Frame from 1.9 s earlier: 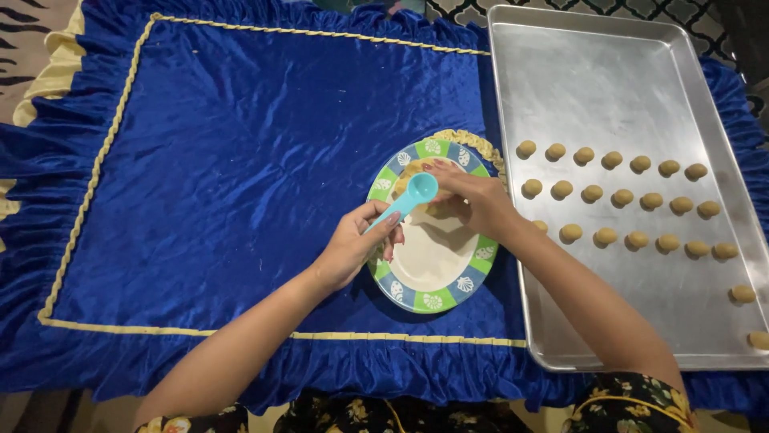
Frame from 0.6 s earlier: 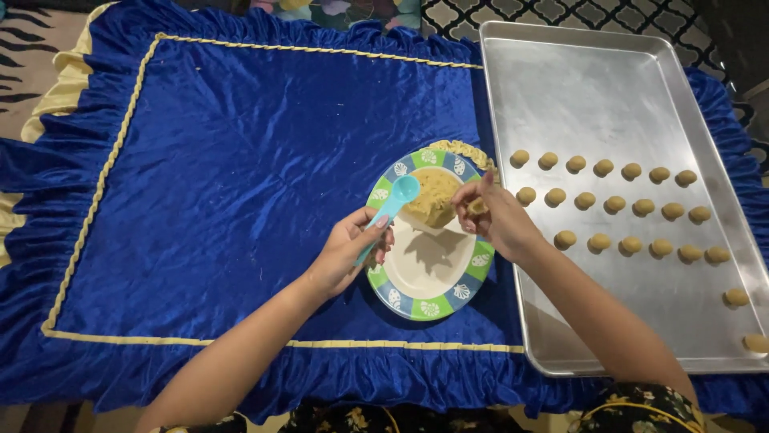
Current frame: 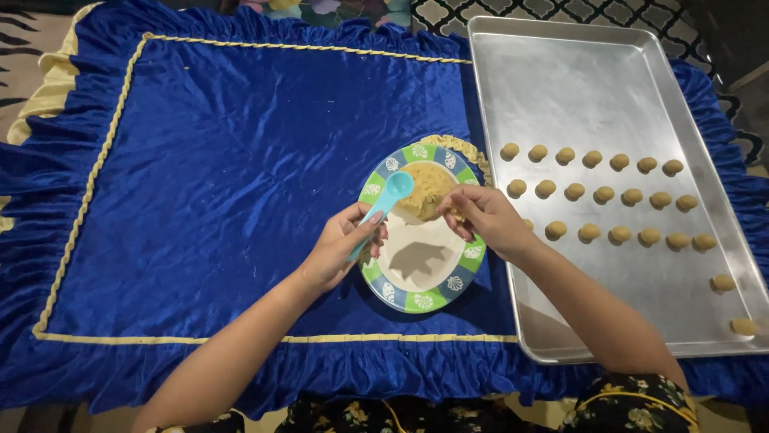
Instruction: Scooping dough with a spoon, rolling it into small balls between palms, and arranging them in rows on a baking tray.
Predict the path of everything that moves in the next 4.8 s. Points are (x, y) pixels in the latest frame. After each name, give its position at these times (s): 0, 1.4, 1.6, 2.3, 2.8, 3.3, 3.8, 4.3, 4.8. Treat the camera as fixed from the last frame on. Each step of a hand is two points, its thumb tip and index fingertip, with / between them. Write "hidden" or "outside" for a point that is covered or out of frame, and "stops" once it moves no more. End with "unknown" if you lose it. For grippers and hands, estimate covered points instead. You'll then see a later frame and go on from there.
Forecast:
large lump of yellow dough: (427, 192) (427, 192) (427, 192) (415, 200) (414, 197) (415, 205) (421, 209) (423, 213) (421, 216)
small piece of yellow dough: (460, 213) (449, 219) (440, 226) (417, 273) stops
right hand: (457, 193)/(443, 208) (451, 211)/(424, 187) (445, 241)/(425, 195) (412, 191)/(405, 167) (401, 215)/(400, 165) (407, 230)/(403, 178) (436, 230)/(411, 185) (433, 240)/(415, 191) (439, 244)/(423, 197)

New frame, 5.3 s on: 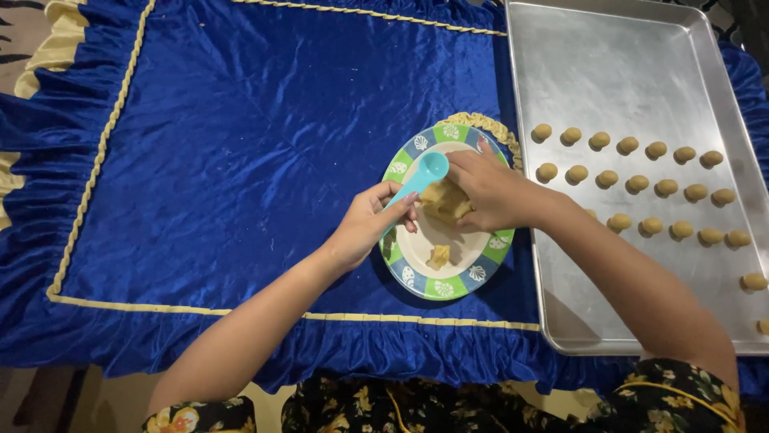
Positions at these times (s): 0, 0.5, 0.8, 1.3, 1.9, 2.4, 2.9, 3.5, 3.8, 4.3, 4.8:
large lump of yellow dough: (448, 200) (462, 205) (462, 206) (458, 208) (461, 204) (468, 204) (467, 203) (462, 188) (462, 174) (457, 167) (457, 170)
right hand: (461, 231)/(455, 182) (460, 219)/(460, 183) (456, 218)/(457, 183) (451, 219)/(452, 185) (471, 187)/(454, 160) (509, 149)/(511, 123) (484, 213)/(485, 170) (475, 197)/(467, 147) (476, 188)/(466, 134) (470, 173)/(446, 127) (460, 188)/(452, 130)

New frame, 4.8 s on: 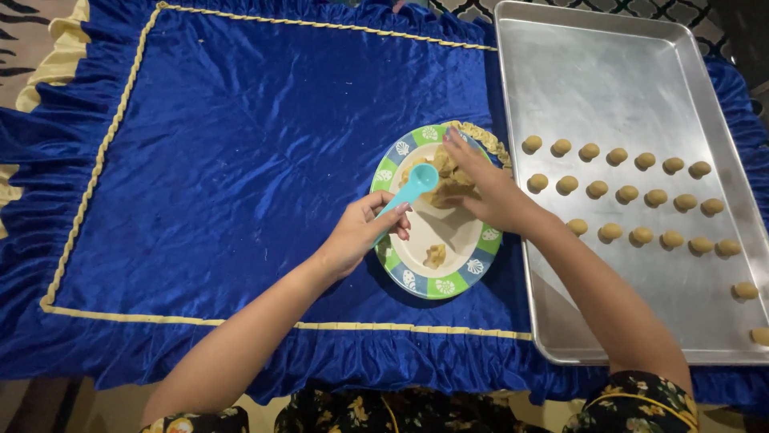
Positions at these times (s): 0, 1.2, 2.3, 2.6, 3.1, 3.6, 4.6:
small piece of yellow dough: hidden (496, 149) (479, 158) (471, 167) (485, 163) (484, 179) (473, 184)
right hand: (451, 197)/(442, 141) (498, 147)/(490, 139) (475, 163)/(472, 151) (464, 172)/(464, 161) (481, 161)/(480, 149) (484, 165)/(474, 165) (475, 180)/(463, 173)

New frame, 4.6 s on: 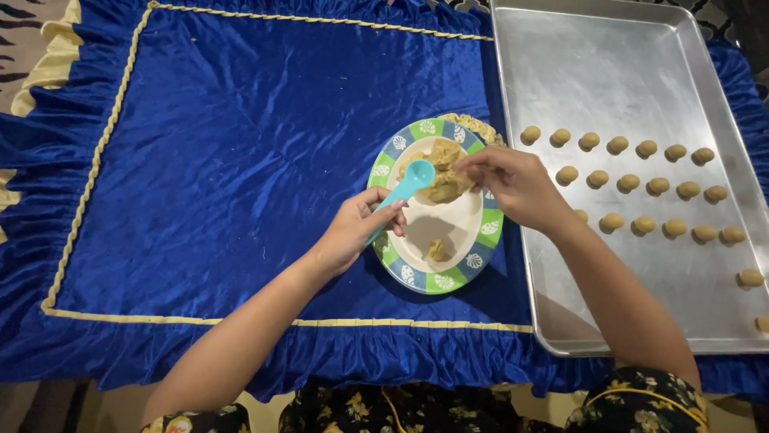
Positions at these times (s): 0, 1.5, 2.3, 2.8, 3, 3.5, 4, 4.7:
turquoise measuring spoon: (404, 189) (408, 195) (419, 214) (421, 218) (422, 220) (410, 199) (406, 194) (406, 194)
small piece of yellow dough: (436, 249) (436, 249) (436, 249) (436, 249) (436, 249) (436, 249) (439, 247) (438, 211)
small piece of yellow dough: (470, 176) (473, 166) (442, 198) (445, 205) (449, 203) (429, 183) (424, 179) (422, 179)
left hand: (402, 201)/(402, 205) (405, 208)/(406, 211) (415, 228)/(417, 228) (417, 233)/(420, 231) (419, 233)/(421, 230) (404, 216)/(408, 215) (399, 209)/(402, 211) (400, 209)/(402, 211)
right hand: (472, 171)/(459, 165) (469, 176)/(457, 141) (433, 208)/(418, 174) (448, 198)/(428, 198) (440, 205)/(428, 198) (442, 249)/(441, 222) (437, 261)/(437, 241) (444, 221)/(434, 203)

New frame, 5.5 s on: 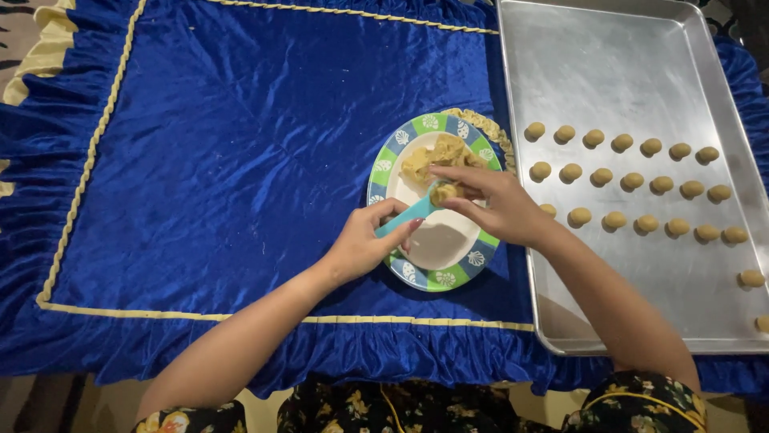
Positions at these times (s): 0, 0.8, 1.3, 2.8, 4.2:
small piece of yellow dough: (441, 195) (445, 201) (449, 209) (447, 193) (445, 187)
right hand: (447, 200)/(433, 171) (449, 199)/(432, 175) (444, 190)/(437, 187) (443, 211)/(436, 170) (455, 201)/(431, 172)

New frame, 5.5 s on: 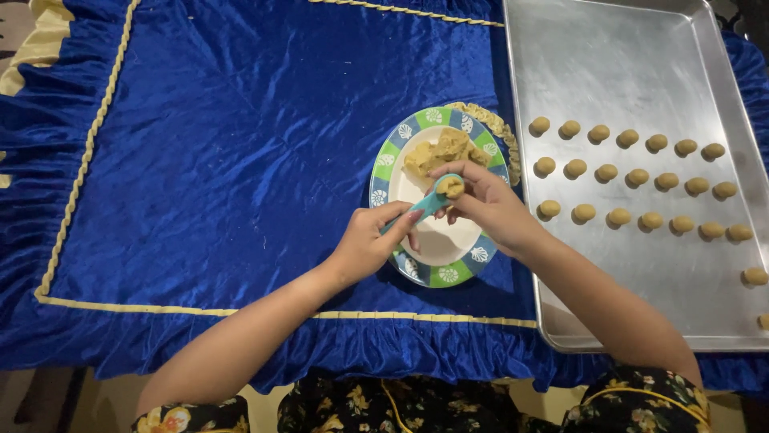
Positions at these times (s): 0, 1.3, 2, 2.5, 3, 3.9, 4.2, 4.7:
turquoise measuring spoon: (428, 203) (425, 200) (424, 235) stops
small piece of yellow dough: (452, 188) (492, 148) (468, 167) (485, 180) (468, 185) (480, 170) (472, 177) (483, 169)
left hand: (416, 215)/(427, 220) (410, 207)/(418, 217) (418, 240)/(403, 236) (413, 238)/(412, 217) (421, 229)/(414, 216) (418, 227)/(414, 218) stops
right hand: (450, 197)/(432, 170) (503, 139)/(486, 122) (468, 189)/(453, 146) (472, 183)/(462, 176) (452, 199)/(443, 163) (472, 182)/(458, 161) (465, 187)/(454, 157) (464, 184)/(459, 144)

